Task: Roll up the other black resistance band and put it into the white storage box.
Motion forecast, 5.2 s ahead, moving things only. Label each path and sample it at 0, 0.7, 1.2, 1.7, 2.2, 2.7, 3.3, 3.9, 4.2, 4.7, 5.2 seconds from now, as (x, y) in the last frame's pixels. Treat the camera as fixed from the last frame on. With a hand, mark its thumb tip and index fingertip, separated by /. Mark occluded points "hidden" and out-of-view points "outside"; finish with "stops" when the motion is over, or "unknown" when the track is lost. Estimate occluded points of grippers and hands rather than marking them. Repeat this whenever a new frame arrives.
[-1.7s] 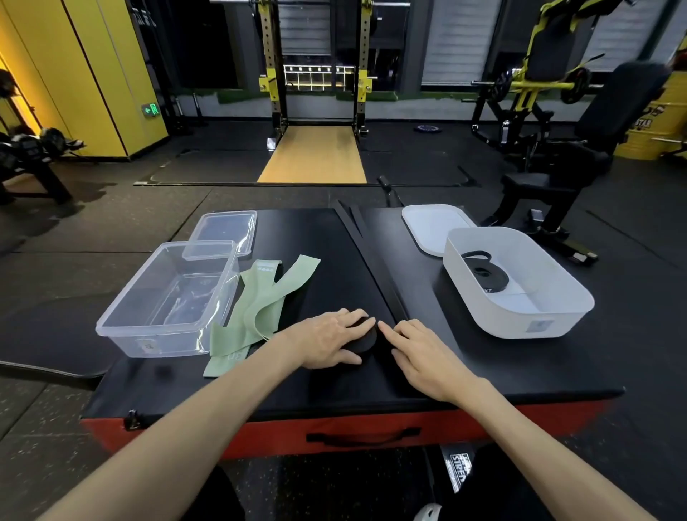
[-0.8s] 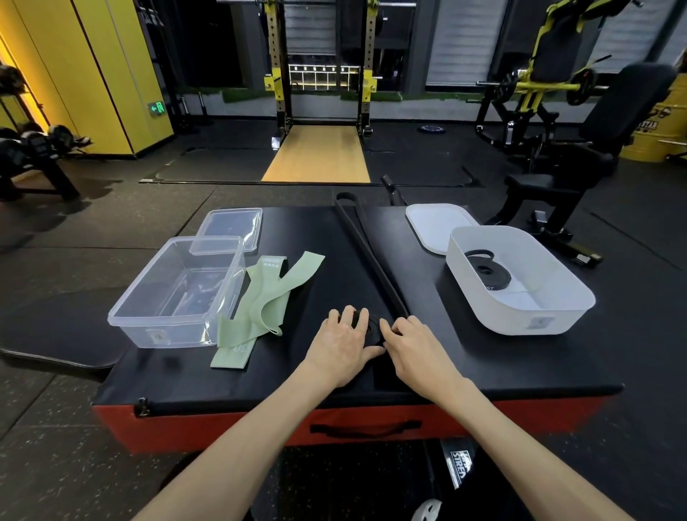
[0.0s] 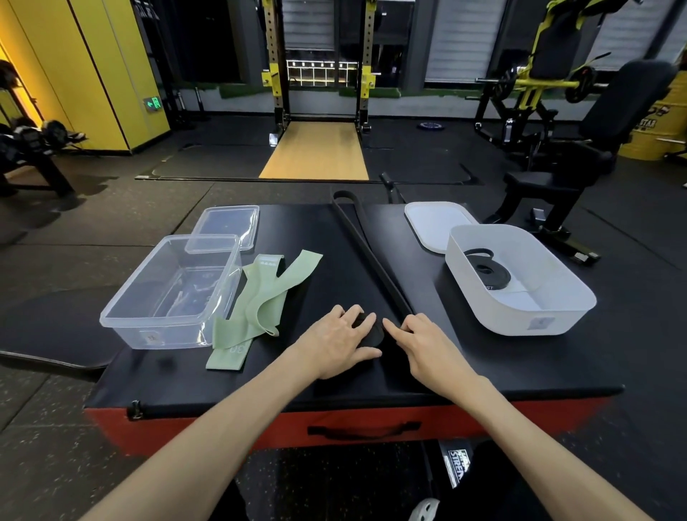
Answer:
left hand: (381, 347)/(377, 303) (384, 342)/(368, 301) (372, 355)/(376, 303) (375, 351)/(377, 306) (385, 342)/(363, 298) (389, 352)/(368, 300) (372, 360)/(381, 310) (379, 352)/(366, 300) (381, 347)/(363, 295) (382, 345)/(361, 301) (363, 362)/(381, 314)
right hand: (409, 348)/(387, 320) (400, 349)/(389, 323) (395, 354)/(388, 327) (405, 345)/(397, 323) (403, 351)/(393, 323) (403, 355)/(380, 324) (402, 341)/(398, 324) (404, 357)/(391, 337) (403, 346)/(400, 331) (397, 356)/(384, 325) (395, 353)/(380, 323)

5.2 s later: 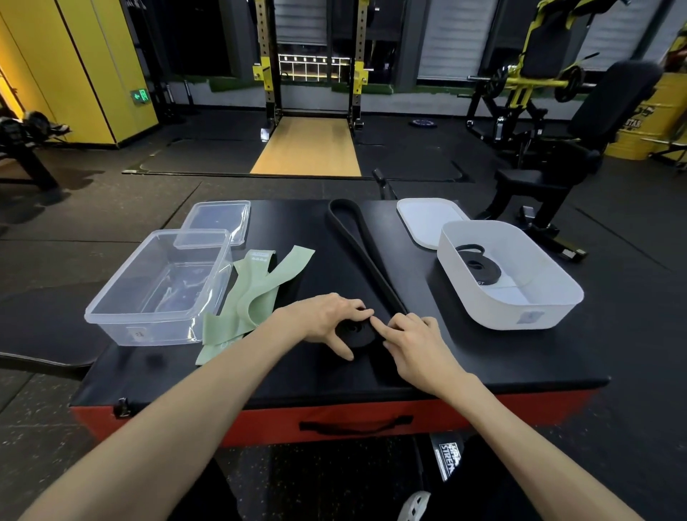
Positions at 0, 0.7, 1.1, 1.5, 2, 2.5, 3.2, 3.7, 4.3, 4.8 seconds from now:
left hand: (355, 357)/(373, 309) (373, 347)/(359, 293) (378, 349)/(358, 297) (367, 357)/(373, 308) (377, 347)/(368, 296) (380, 345)/(359, 294) (369, 354)/(373, 302) (379, 348)/(360, 297) (368, 360)/(382, 308) (376, 352)/(372, 297)
right hand: (387, 348)/(372, 319) (392, 345)/(379, 317) (392, 351)/(378, 318) (397, 346)/(382, 318) (399, 342)/(390, 326) (399, 353)/(384, 319) (420, 348)/(385, 310) (401, 352)/(388, 319) (404, 343)/(382, 318) (395, 347)/(389, 319)

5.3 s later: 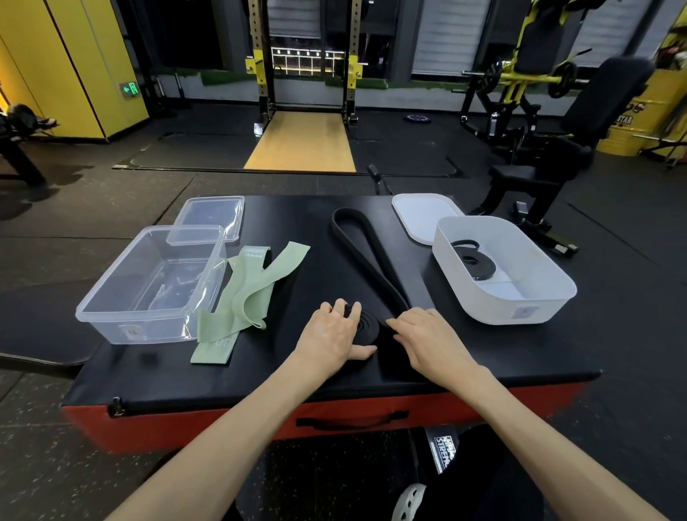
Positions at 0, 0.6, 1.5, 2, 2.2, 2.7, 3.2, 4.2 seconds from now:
left hand: (375, 341)/(357, 289) (368, 352)/(362, 294) (377, 339)/(366, 293) (378, 339)/(360, 294) (366, 349)/(376, 303) (371, 343)/(371, 299) (375, 334)/(352, 291) (358, 351)/(371, 300)
right hand: (399, 342)/(391, 328) (387, 342)/(382, 321) (396, 348)/(388, 319) (386, 339)/(380, 316) (390, 337)/(380, 316) (395, 342)/(381, 313) (382, 333)/(377, 324) (398, 339)/(382, 312)

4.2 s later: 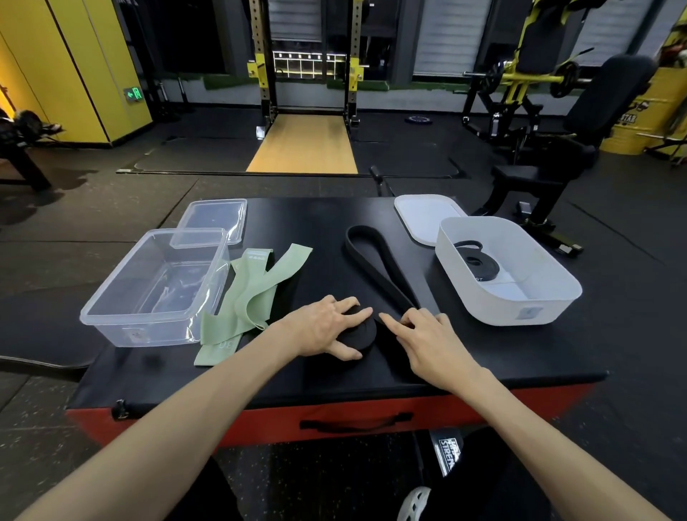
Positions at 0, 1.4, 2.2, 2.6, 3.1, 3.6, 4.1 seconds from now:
left hand: (362, 353)/(373, 301) (365, 354)/(379, 304) (378, 344)/(357, 292) (367, 358)/(371, 300) (369, 354)/(370, 298) (376, 346)/(356, 293) (368, 359)/(367, 298)
right hand: (402, 340)/(385, 314) (389, 345)/(380, 316) (393, 351)/(381, 321) (391, 348)/(370, 320) (398, 343)/(387, 315) (393, 348)/(385, 318) (392, 348)/(379, 320)

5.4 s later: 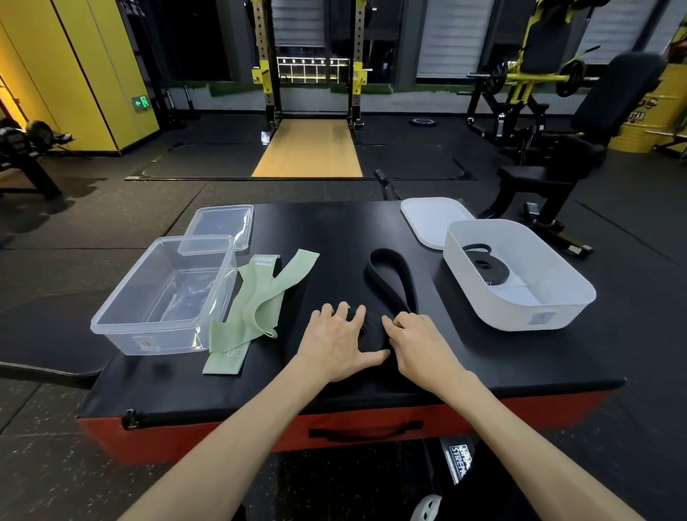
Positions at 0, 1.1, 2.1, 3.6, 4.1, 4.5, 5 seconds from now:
left hand: (388, 348)/(361, 296) (391, 369)/(376, 302) (392, 354)/(363, 297) (389, 348)/(359, 297) (391, 343)/(350, 297) (377, 355)/(362, 296) (372, 358)/(374, 300)
right hand: (399, 350)/(387, 322) (410, 352)/(397, 325) (406, 345)/(393, 313) (409, 352)/(397, 328) (407, 345)/(410, 337) (415, 349)/(414, 344) (403, 344)/(407, 337)

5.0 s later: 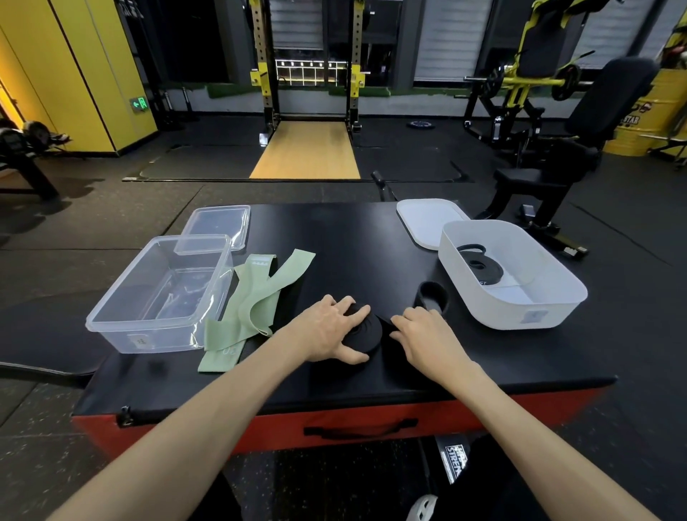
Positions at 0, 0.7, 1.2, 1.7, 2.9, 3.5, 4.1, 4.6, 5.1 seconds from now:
left hand: (367, 356)/(369, 299) (376, 341)/(346, 292) (362, 356)/(362, 301) (378, 351)/(358, 297) (376, 358)/(368, 299) (384, 356)/(360, 296) (377, 363)/(380, 306) (389, 347)/(361, 297) (368, 368)/(367, 300)
right hand: (398, 343)/(402, 336) (389, 337)/(386, 318) (390, 336)/(382, 313) (394, 341)/(394, 327) (394, 330)/(396, 336) (392, 326)/(398, 339) (394, 329)/(396, 335) (394, 331)/(402, 341) (394, 332)/(391, 328)

